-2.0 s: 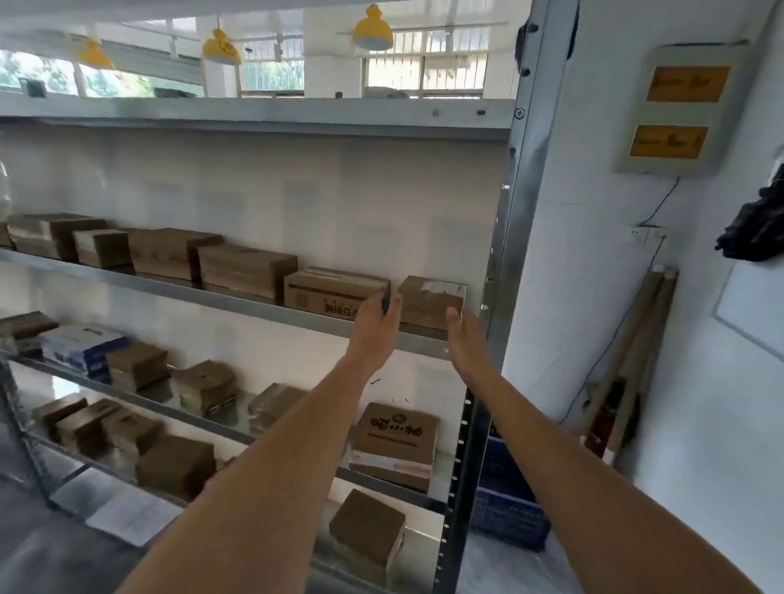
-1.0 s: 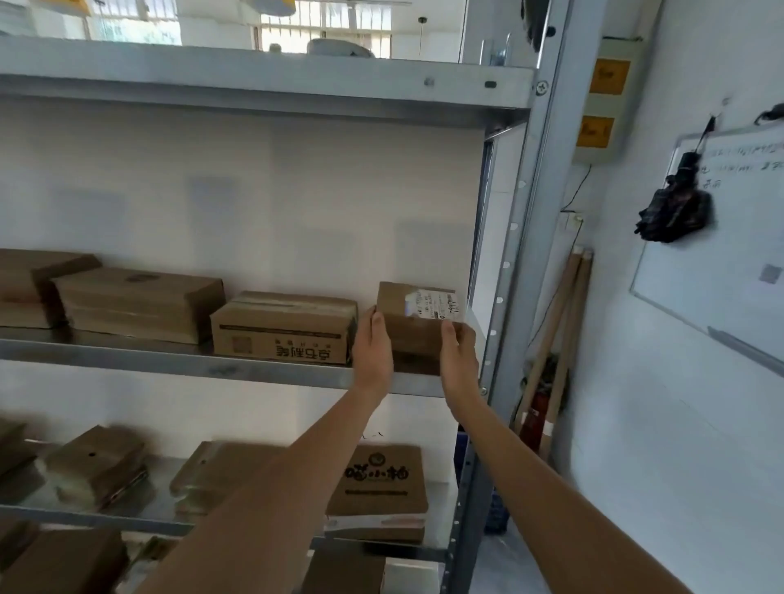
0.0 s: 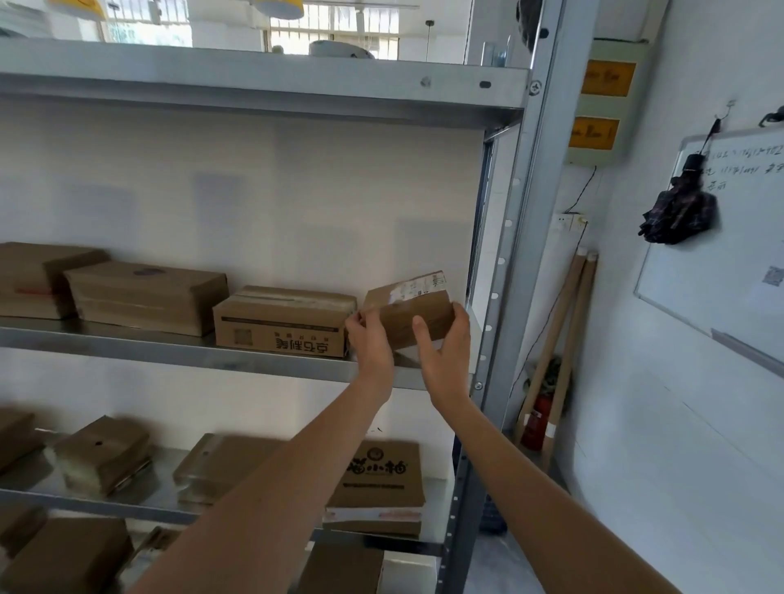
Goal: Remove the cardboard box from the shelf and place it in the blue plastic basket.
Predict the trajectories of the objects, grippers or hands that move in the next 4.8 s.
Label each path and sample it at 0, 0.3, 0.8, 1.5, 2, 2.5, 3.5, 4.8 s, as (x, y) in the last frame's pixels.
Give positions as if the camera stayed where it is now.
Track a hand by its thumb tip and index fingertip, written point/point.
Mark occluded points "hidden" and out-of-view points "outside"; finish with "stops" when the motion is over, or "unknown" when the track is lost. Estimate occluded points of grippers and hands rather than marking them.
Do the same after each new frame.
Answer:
small cardboard box with white label: (408, 310) (415, 323) stops
printed cardboard box with blue tape: (284, 322) (284, 322) (284, 322) (285, 319) (282, 291) (283, 290) (281, 317) (281, 317)
long cardboard box with cream handwritten note: (147, 298) (147, 298) (147, 298) (147, 298) (147, 298) (147, 298) (147, 298) (142, 264)
left hand: (375, 307)/(368, 305) (387, 306)/(390, 306) (342, 330)/(346, 313) (216, 306)/(229, 303) (207, 277)/(225, 267) (207, 273)/(226, 273) (198, 305)/(214, 309) (37, 256)/(54, 252)
right hand: (418, 319)/(452, 299) (422, 320)/(451, 322) (366, 346)/(384, 321) (338, 319)/(358, 321) (353, 287)/(349, 287) (345, 274)/(354, 272) (338, 306)/(361, 301) (164, 264)/(178, 268)

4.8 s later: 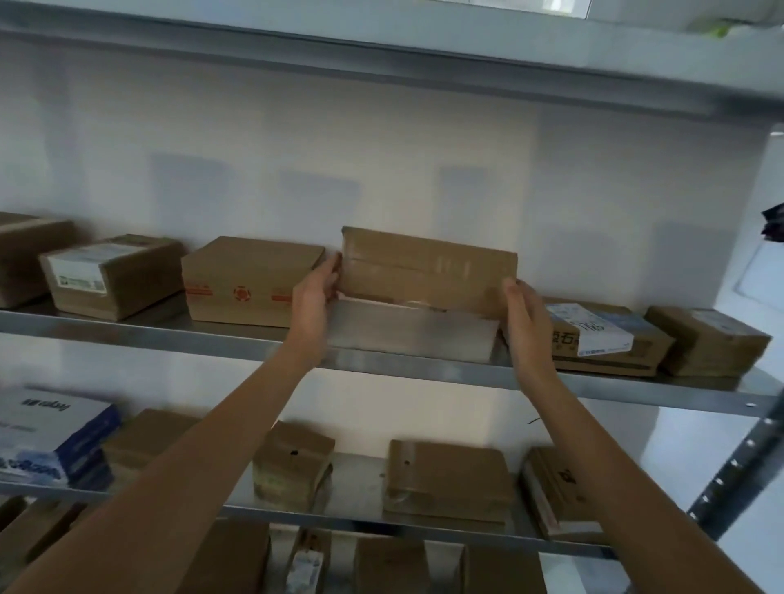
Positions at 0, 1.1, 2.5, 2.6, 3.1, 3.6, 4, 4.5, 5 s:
long cardboard box with cream handwritten note: (426, 273) (414, 243) (580, 364) (632, 395) outside outside outside outside outside
left hand: (335, 264)/(347, 259) (394, 236)/(374, 222) (549, 341)/(554, 330) (610, 379)/(585, 351) outside outside outside outside outside
right hand: (506, 280)/(495, 281) (468, 294)/(452, 290) (617, 394)/(608, 377) (669, 426)/(657, 411) outside unknown

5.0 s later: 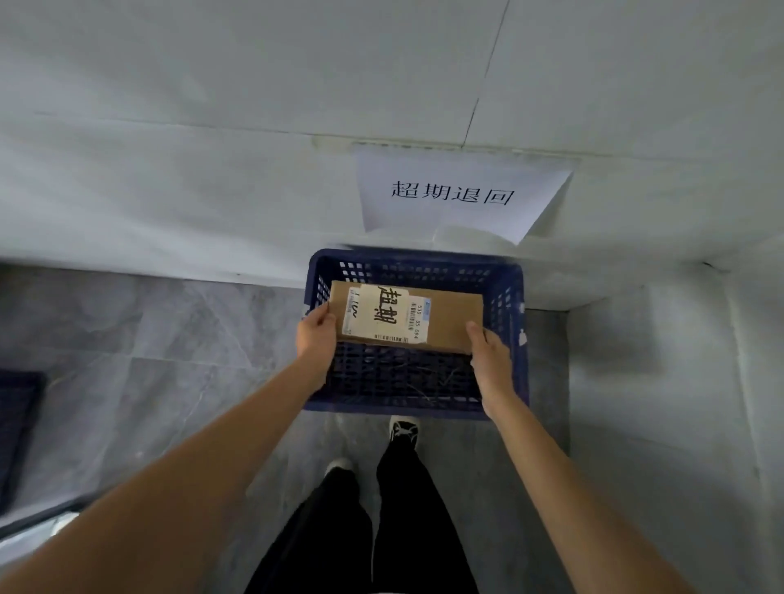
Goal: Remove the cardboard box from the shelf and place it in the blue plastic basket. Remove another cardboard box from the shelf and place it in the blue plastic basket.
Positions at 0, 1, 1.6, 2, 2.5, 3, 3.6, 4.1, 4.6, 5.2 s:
long cardboard box with cream handwritten note: (405, 317) (380, 303) (381, 298) (355, 302) (355, 302) hidden hidden hidden hidden hidden
left hand: (329, 316)/(329, 303) (348, 309)/(343, 298) (356, 293)/(346, 282) (311, 242)/(290, 215) unknown
right hand: (470, 322)/(470, 325) (421, 306)/(414, 306) (420, 293)/(427, 285) (361, 242)/(362, 213) outside unknown

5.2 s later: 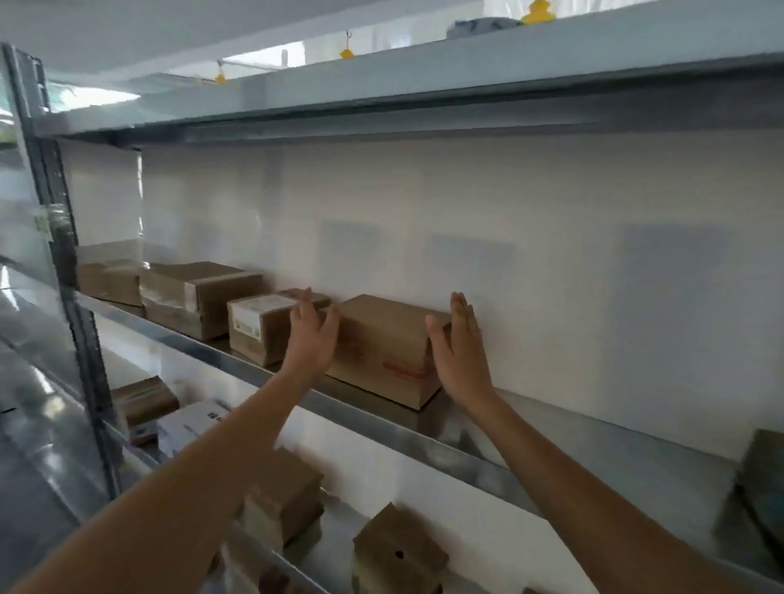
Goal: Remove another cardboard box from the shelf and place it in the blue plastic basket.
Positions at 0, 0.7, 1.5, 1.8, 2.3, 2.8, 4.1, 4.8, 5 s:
cardboard box with red printed tape: (386, 348) (419, 301) (428, 353) (445, 369) (464, 371) stops
narrow cardboard box with wraparound label: (266, 326) (266, 326) (266, 326) (266, 326) (266, 326) (278, 321) (323, 334) stops
wide cardboard box with clear tape: (198, 298) (198, 298) (198, 298) (198, 298) (198, 298) (198, 298) (198, 298) (159, 269) (148, 273)
left hand: (337, 303)/(314, 291) (317, 246)/(355, 271) (354, 292)/(370, 326) (370, 316)/(386, 341) (225, 284)/(239, 273) (221, 295)/(245, 303) (131, 268)/(149, 263) (111, 246)/(138, 246) (114, 250)/(138, 246)
right hand: (431, 317)/(455, 292) (491, 302)/(463, 314) (463, 324)/(468, 338) (487, 344)/(496, 353) (325, 300)/(346, 285) (270, 309)/(290, 306) (185, 289)/(220, 291) (159, 248)/(187, 255) (154, 251)/(177, 255)

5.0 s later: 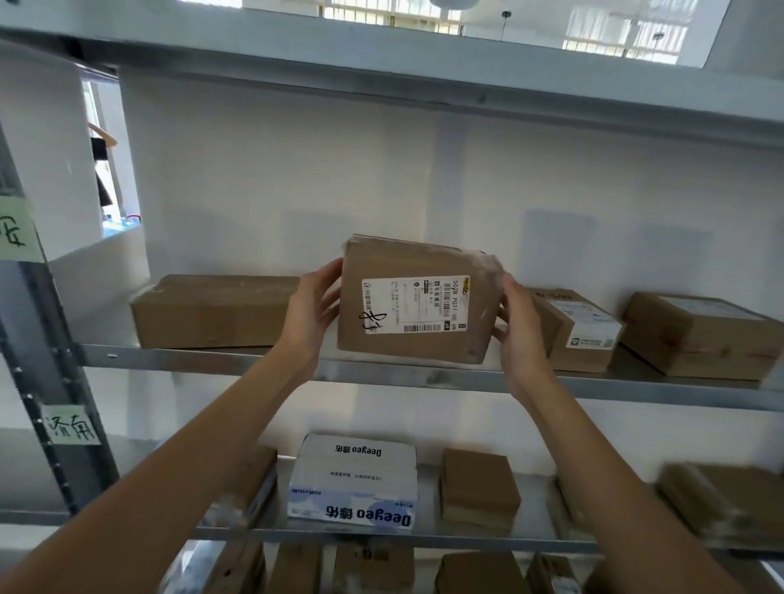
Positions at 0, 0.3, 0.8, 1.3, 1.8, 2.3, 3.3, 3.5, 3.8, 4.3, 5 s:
cardboard box with white handwritten note: (212, 311) (212, 311) (212, 311) (212, 311) (223, 311) (227, 286) (257, 274) (268, 271) (298, 266) (424, 306) outside
left hand: (327, 273)/(354, 261) (335, 269)/(354, 263) (371, 286)/(378, 274) (231, 267)/(242, 246) (122, 291)/(141, 302) (118, 277)/(138, 272) (189, 289)/(193, 267) (203, 288)/(197, 261) (237, 285)/(234, 258) (376, 310)/(374, 301) (764, 438)/(753, 425)
right hand: (501, 274)/(484, 273) (477, 305)/(482, 268) (478, 301)/(475, 292) (484, 285)/(501, 286) (269, 307)/(296, 302) (289, 269)/(299, 262) (290, 275)/(299, 272) (297, 277)/(302, 268) (328, 274)/(332, 265) (453, 319)/(468, 303) outside

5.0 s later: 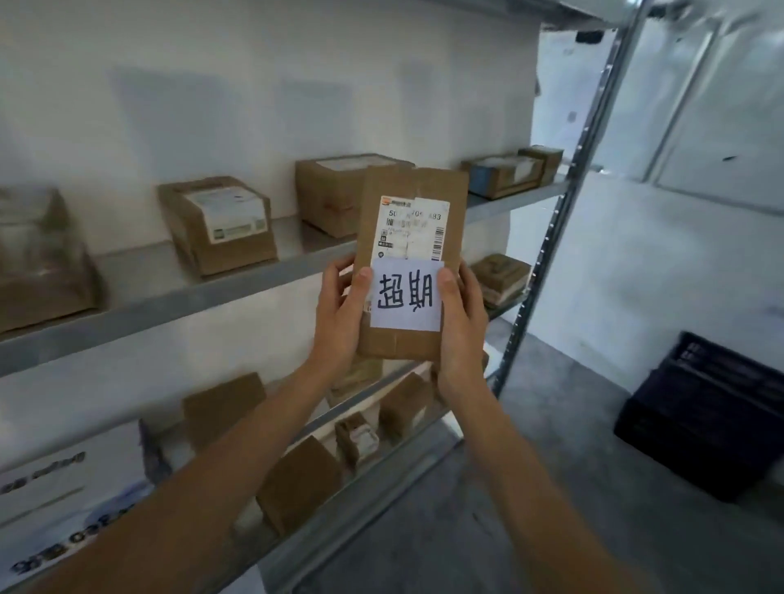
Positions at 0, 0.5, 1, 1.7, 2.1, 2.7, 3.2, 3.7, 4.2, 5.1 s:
cardboard box with white handwritten note: (409, 263) (564, 298) (677, 313) (749, 315) (779, 318) outside (764, 344) (723, 374) (693, 388) (702, 377)
left hand: (366, 268)/(364, 260) (536, 291)/(528, 287) (648, 297)/(642, 294) (737, 289)/(737, 289) (738, 291)/(720, 288) (758, 311)/(756, 311) (732, 326)/(726, 332) (697, 352)/(697, 359) (675, 370)/(670, 376) (692, 370)/(684, 371)
right hand: (440, 273)/(450, 260) (594, 308)/(595, 303) (705, 325)/(706, 324) outside outside outside outside (755, 382)/(744, 392) (725, 393)/(711, 400) (733, 383)/(738, 393)

